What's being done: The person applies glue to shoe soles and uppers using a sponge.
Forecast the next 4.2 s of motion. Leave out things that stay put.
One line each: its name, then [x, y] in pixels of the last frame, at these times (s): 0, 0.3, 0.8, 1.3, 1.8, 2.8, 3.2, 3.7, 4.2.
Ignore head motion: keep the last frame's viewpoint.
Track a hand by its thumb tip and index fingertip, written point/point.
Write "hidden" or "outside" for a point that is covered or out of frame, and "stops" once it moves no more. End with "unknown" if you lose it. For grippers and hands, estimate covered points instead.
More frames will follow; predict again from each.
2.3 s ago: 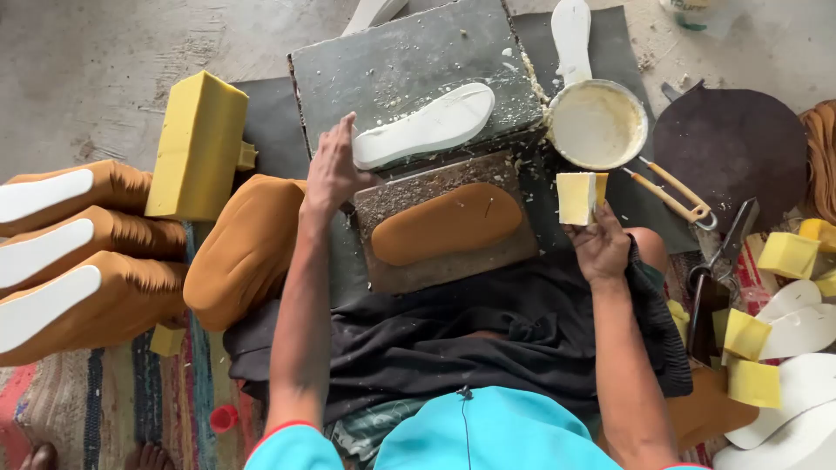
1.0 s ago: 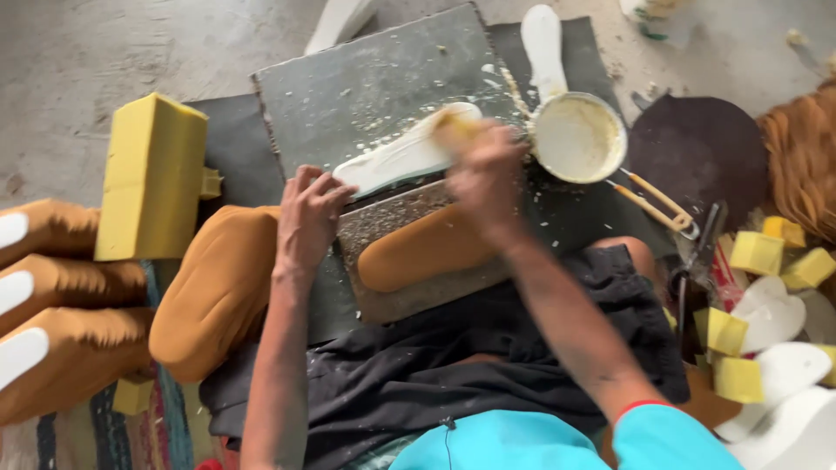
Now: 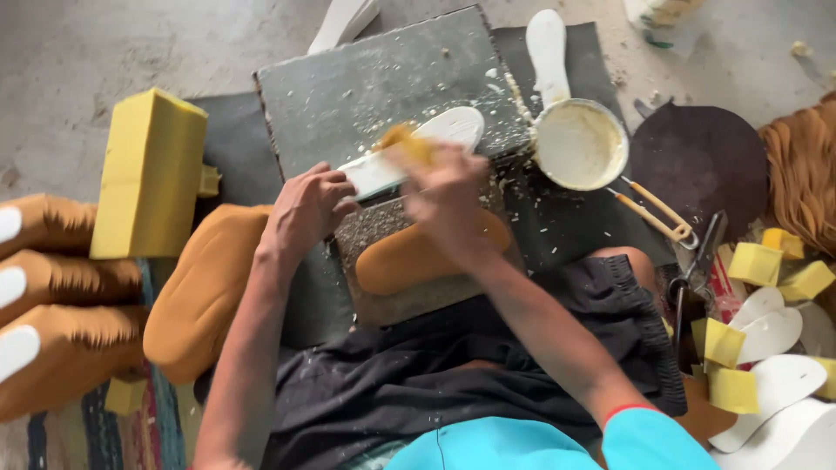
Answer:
yellow glue sponge: [406, 146] [483, 116] [372, 222] [406, 227] [353, 231] [436, 130] [430, 136] stops
white insole: [413, 153] [413, 153] [413, 153] [413, 153] [413, 153] [334, 163] [373, 270] [439, 243] [432, 249]
left hand: [354, 209]/[354, 197] [374, 149]/[358, 116] [446, 148]/[496, 98] [374, 160]/[381, 138] [417, 159]/[429, 128] [257, 204]/[246, 195] [268, 305]/[266, 297] [366, 277]/[338, 258] [375, 271]/[356, 265]
right hand: [412, 183]/[405, 152] [487, 144]/[490, 119] [354, 246]/[354, 227] [420, 249]/[415, 214] [366, 246]/[363, 220] [452, 142]/[459, 110] [444, 219]/[441, 186] [505, 221]/[512, 204] [481, 239]/[493, 228]

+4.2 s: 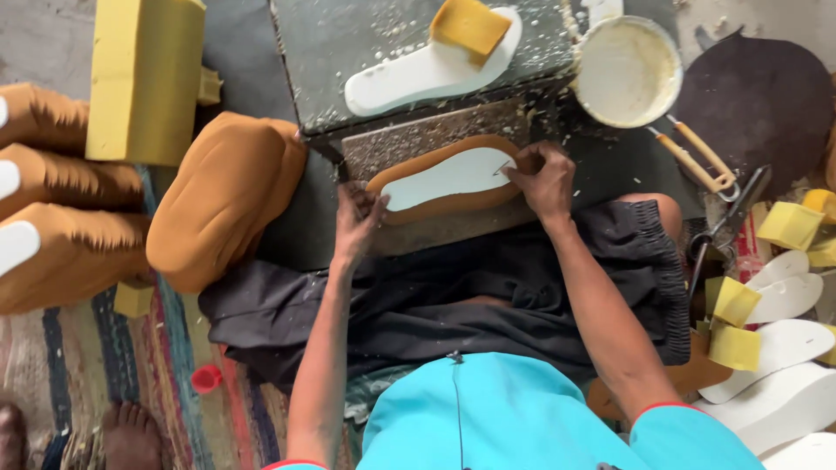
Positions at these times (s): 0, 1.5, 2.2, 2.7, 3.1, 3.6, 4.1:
tan sole-shaped sheet: [217, 196] [217, 196] [217, 196] [177, 222] [401, 284] [459, 180] [455, 168]
left hand: [385, 195]/[365, 187] [395, 204]/[391, 188] [397, 219]/[391, 193] [200, 157]/[194, 154] [403, 279]/[414, 256] [369, 190]/[362, 176] [366, 196]/[359, 178]
right hand: [503, 171]/[518, 160] [478, 206]/[466, 172] [486, 205]/[483, 175] [590, 202]/[582, 207] [464, 265]/[458, 240] [520, 163]/[521, 150] [513, 158]/[521, 145]

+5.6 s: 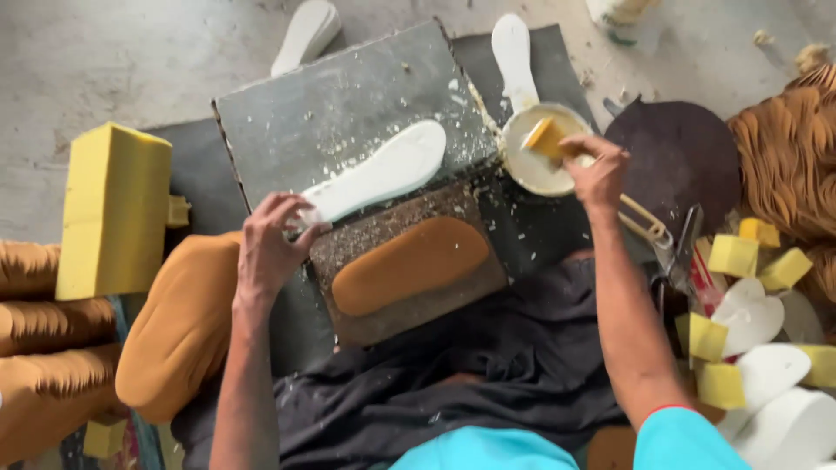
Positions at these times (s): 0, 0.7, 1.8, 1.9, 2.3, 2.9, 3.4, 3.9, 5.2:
yellow glue sponge: [549, 138] [418, 126] [326, 249] [391, 212] [450, 170] [413, 121] [371, 164] stops
white insole: [378, 176] [378, 176] [378, 176] [378, 176] [378, 176] [262, 163] [309, 282] [404, 265] [382, 267]
left hand: [324, 224]/[312, 202] [309, 226]/[308, 214] [407, 122]/[408, 91] [337, 189]/[348, 154] [312, 221]/[317, 216] [183, 174]/[173, 157] [219, 317]/[211, 315] [340, 299]/[306, 279] [358, 294]/[368, 256]
right hand: [555, 154]/[559, 137] [442, 149]/[437, 138] [355, 278]/[345, 251] [417, 239]/[404, 210] [475, 176]/[459, 159] [438, 148]/[436, 107] [418, 217]/[412, 198] [478, 230]/[486, 212] [457, 282]/[414, 251]

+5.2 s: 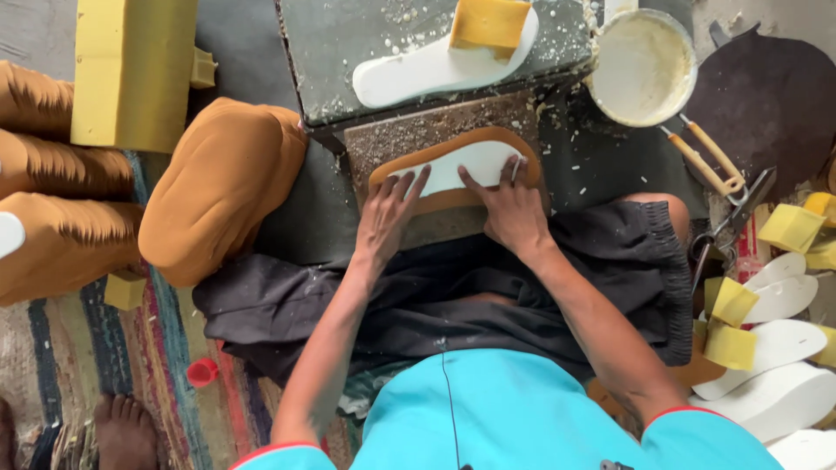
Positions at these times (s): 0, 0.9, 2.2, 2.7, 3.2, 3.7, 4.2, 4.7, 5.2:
yellow glue sponge: [489, 25] [489, 25] [489, 25] [489, 25] [489, 25] [489, 25] [497, 33] [655, 44] [687, 30]
white insole: [456, 168] [480, 248] [480, 248] hidden hidden hidden hidden hidden hidden
tan sole-shaped sheet: [212, 188] [201, 194] [487, 210] [479, 160] [456, 162] [470, 180] stops
left hand: [391, 200]/[414, 159] [194, 143]/[179, 150] [382, 227]/[378, 212] [372, 182]/[366, 160] [375, 171]/[355, 176] [363, 105]/[357, 79] [368, 100]/[371, 90] [376, 103]/[371, 83] [370, 110]/[365, 91]
right hand: [498, 208]/[461, 165] [505, 242]/[509, 242] [553, 165]/[559, 164] [532, 150]/[537, 136] [507, 148]/[522, 142] [499, 34]/outside [530, 28]/outside [647, 73]/[663, 32] [664, 65]/[684, 28]

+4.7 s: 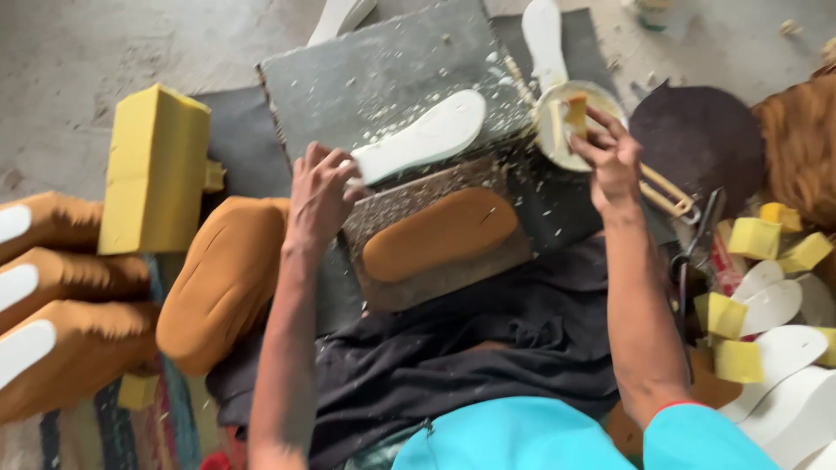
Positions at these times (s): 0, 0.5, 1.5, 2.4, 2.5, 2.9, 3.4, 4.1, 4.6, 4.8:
yellow glue sponge: [570, 117] [593, 106] [483, 85] [408, 166] [472, 146] [458, 120] [468, 123] stops
white insole: [419, 141] [419, 141] [419, 141] [419, 141] [419, 141] [361, 164] [419, 249] [444, 225] [442, 233] [441, 232]
left hand: [366, 190]/[360, 176] [362, 196]/[356, 182] [360, 199]/[360, 182] [361, 198]/[366, 176] [362, 195]/[368, 174] [283, 194]/[274, 175] [343, 289]/[340, 287] [371, 257]/[350, 243] [387, 254]/[365, 242] [389, 257]/[367, 243]
right hand: [577, 137]/[582, 107] [592, 129]/[599, 101] [486, 104]/[479, 82] [416, 213]/[395, 169] [477, 174]/[472, 145] [466, 150]/[460, 125] [484, 244]/[483, 218] [504, 211]/[515, 190] [496, 225]/[500, 219] [498, 235]/[490, 234]

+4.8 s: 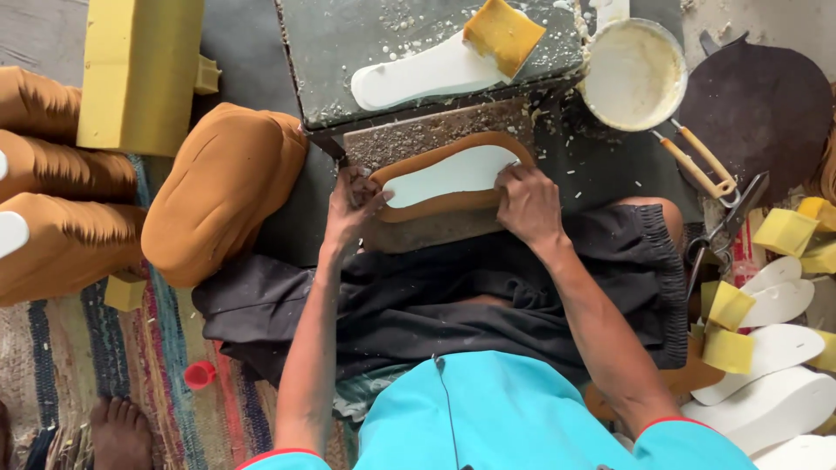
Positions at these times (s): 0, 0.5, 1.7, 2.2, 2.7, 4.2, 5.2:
yellow glue sponge: [503, 35] [503, 35] [503, 35] [503, 35] [503, 35] [642, 67] [481, 51]
white insole: [449, 175] [455, 177] [453, 199] [453, 199] hidden hidden hidden
tan sole-shaped sheet: [213, 191] [213, 191] [203, 206] [363, 244] [451, 185] [445, 189] [445, 189]
left hand: [388, 194]/[367, 174] [403, 206]/[387, 165] [199, 177]/[193, 179] [374, 250]/[387, 241] [389, 220]/[385, 197] [379, 130]/[353, 119] [346, 128]/[362, 111]
right hand: [510, 187]/[503, 185] [491, 209]/[458, 174] [443, 373]/[437, 367] [449, 275]/[491, 254] [531, 179]/[534, 172] [616, 94]/[641, 67] [474, 104]/[465, 59]

